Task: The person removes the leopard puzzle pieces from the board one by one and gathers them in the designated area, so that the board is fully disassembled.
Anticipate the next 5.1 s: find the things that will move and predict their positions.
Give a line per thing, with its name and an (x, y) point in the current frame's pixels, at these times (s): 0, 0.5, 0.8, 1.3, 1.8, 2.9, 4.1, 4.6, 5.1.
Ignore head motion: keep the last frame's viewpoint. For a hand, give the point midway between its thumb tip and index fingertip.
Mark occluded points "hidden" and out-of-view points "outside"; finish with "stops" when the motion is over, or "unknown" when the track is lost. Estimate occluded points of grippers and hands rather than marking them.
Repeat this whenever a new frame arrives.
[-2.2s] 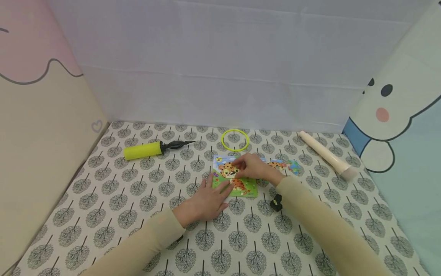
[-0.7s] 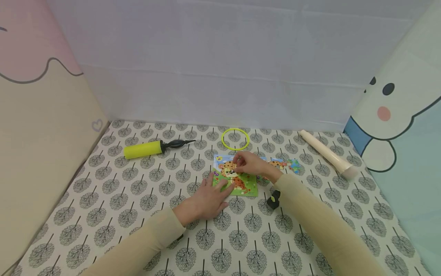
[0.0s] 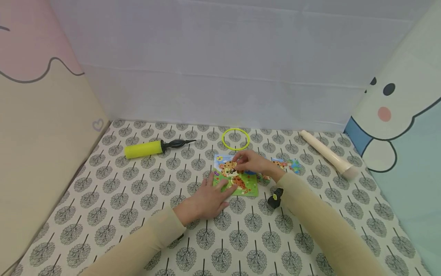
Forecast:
leopard face puzzle piece: (234, 172) (237, 167) (255, 171) (275, 175) (280, 181) stops
right hand: (232, 166) (239, 158) (253, 161) (274, 168) (278, 172) (263, 168) (240, 171) stops

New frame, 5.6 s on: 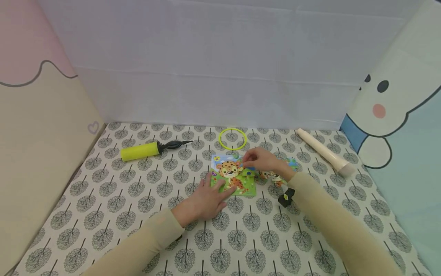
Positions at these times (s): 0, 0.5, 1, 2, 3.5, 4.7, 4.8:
blue and green puzzle piece: (249, 172) (282, 176) (296, 179) stops
right hand: (242, 165) (274, 167) (290, 173) (288, 174) (236, 168) (219, 175) (219, 175)

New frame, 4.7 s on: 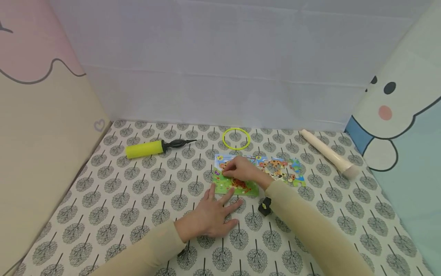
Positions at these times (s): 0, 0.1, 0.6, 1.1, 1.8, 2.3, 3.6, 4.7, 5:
green grass corner puzzle piece: (222, 186) (222, 186) (223, 183) (225, 180) (256, 179) (266, 191) stops
right hand: (222, 174) (222, 174) (222, 175) (225, 170) (253, 172) (265, 182) (247, 177) (234, 185) (232, 184)

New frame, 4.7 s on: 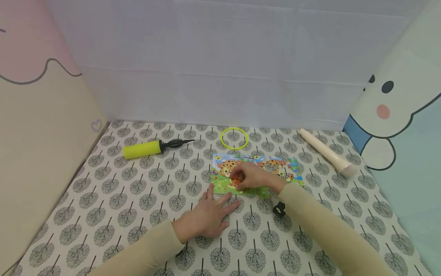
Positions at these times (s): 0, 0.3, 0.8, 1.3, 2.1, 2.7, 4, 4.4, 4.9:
leopard body puzzle piece: (236, 185) (236, 184) (236, 184) (236, 184) (235, 184) (236, 184) (279, 188) (283, 191) (283, 192)
right hand: (232, 185) (230, 184) (231, 185) (231, 184) (230, 179) (232, 179) (276, 184) (279, 186) (279, 188)

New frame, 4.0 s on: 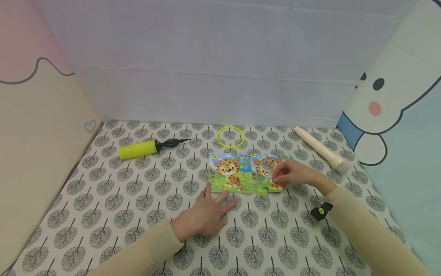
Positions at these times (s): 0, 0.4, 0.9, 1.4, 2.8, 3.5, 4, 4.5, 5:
green corner puzzle piece with leopard tail: (247, 186) (247, 186) (247, 186) (247, 186) (249, 187) (248, 184) (256, 184) (278, 180) (295, 189)
right hand: (272, 181) (276, 184) (276, 185) (274, 181) (240, 181) (242, 175) (255, 175) (276, 171) (293, 181)

